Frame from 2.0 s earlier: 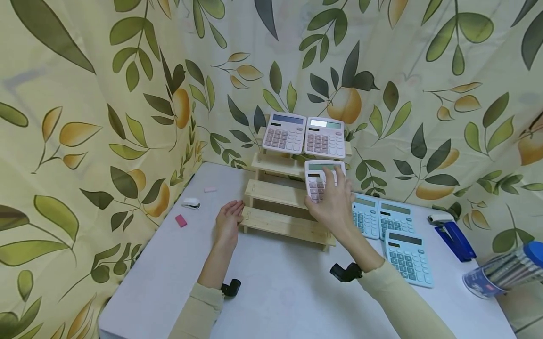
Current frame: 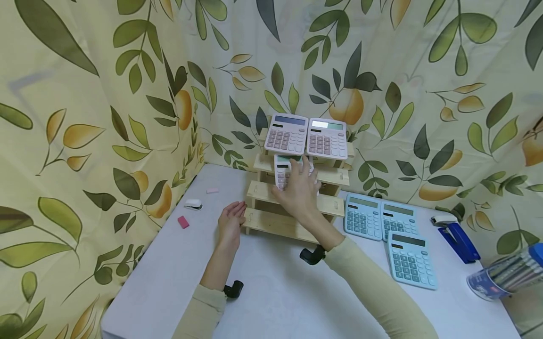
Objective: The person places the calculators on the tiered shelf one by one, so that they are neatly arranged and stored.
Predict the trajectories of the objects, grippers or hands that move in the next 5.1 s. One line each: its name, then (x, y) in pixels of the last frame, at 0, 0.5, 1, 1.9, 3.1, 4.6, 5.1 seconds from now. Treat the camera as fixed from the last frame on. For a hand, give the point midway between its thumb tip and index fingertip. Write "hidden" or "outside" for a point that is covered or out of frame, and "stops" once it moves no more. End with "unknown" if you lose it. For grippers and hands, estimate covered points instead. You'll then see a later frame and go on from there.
pink calculator: (294, 173) (289, 169) (286, 166) (282, 167) stops
right hand: (292, 174) (287, 172) (284, 164) (278, 157) (278, 163) (347, 200) (374, 215)

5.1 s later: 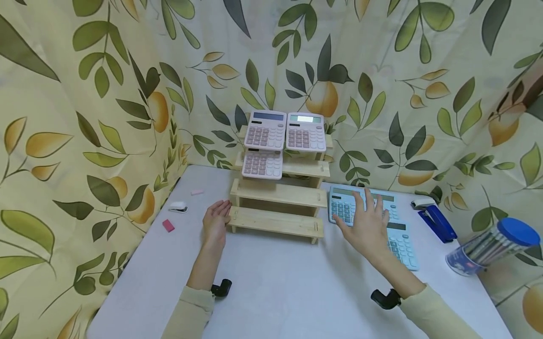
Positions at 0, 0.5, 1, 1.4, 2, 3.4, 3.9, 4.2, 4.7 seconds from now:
light blue calculator: (399, 246) (399, 246) (399, 246) (392, 242) (392, 243) (393, 239) (392, 234) (390, 226) (385, 216)
right hand: (354, 204) (374, 215) (387, 228) (392, 237) (392, 243) (393, 245) (391, 239) (388, 233) (383, 224)

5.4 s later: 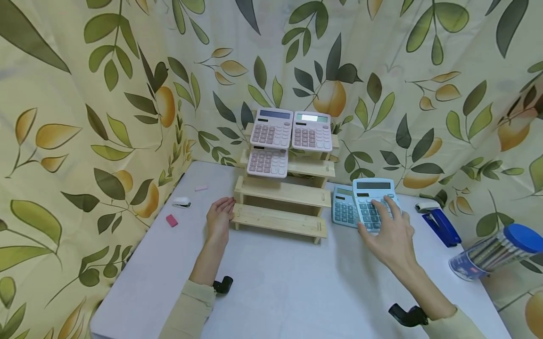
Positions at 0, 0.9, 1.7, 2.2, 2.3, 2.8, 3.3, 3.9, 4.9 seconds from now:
light blue calculator: (377, 204) (356, 191) (339, 185) (328, 182) (326, 181) (318, 177) (314, 173) (312, 168) (308, 166)
right hand: (375, 213) (356, 196) (339, 190) (329, 186) (327, 186) (319, 183) (314, 177) (311, 170) (308, 173)

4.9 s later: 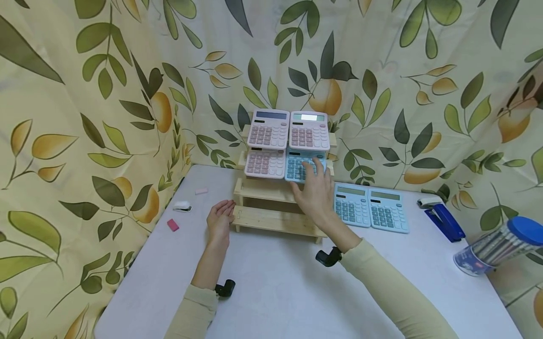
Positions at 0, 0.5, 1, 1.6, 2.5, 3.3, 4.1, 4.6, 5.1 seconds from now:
right hand: (306, 173) (307, 172) (314, 176) (345, 186) (382, 203) (392, 211) (397, 211) stops

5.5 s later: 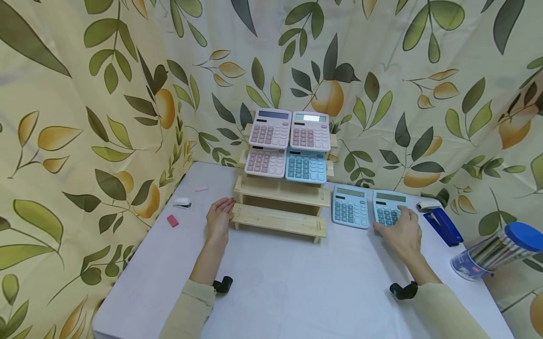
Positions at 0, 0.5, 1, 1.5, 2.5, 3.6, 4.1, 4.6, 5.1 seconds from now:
light blue calculator: (391, 212) (388, 209) (383, 209) (379, 209) (363, 211) (340, 212) (328, 210) (318, 208) (308, 205)
right hand: (398, 215) (394, 213) (391, 214) (388, 214) (373, 217) (349, 218) (338, 216) (328, 211) (317, 207)

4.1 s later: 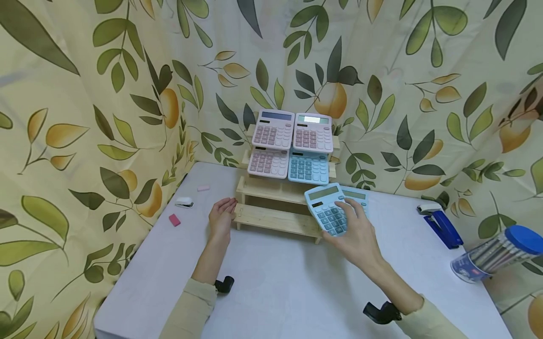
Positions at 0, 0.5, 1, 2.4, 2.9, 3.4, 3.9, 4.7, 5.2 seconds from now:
light blue calculator: (330, 211) (321, 209) (310, 206) (280, 197) (272, 193) (269, 192) (264, 191) stops
right hand: (340, 217) (330, 212) (320, 208) (286, 201) (276, 198) (271, 200) (271, 197) (301, 196) (344, 195)

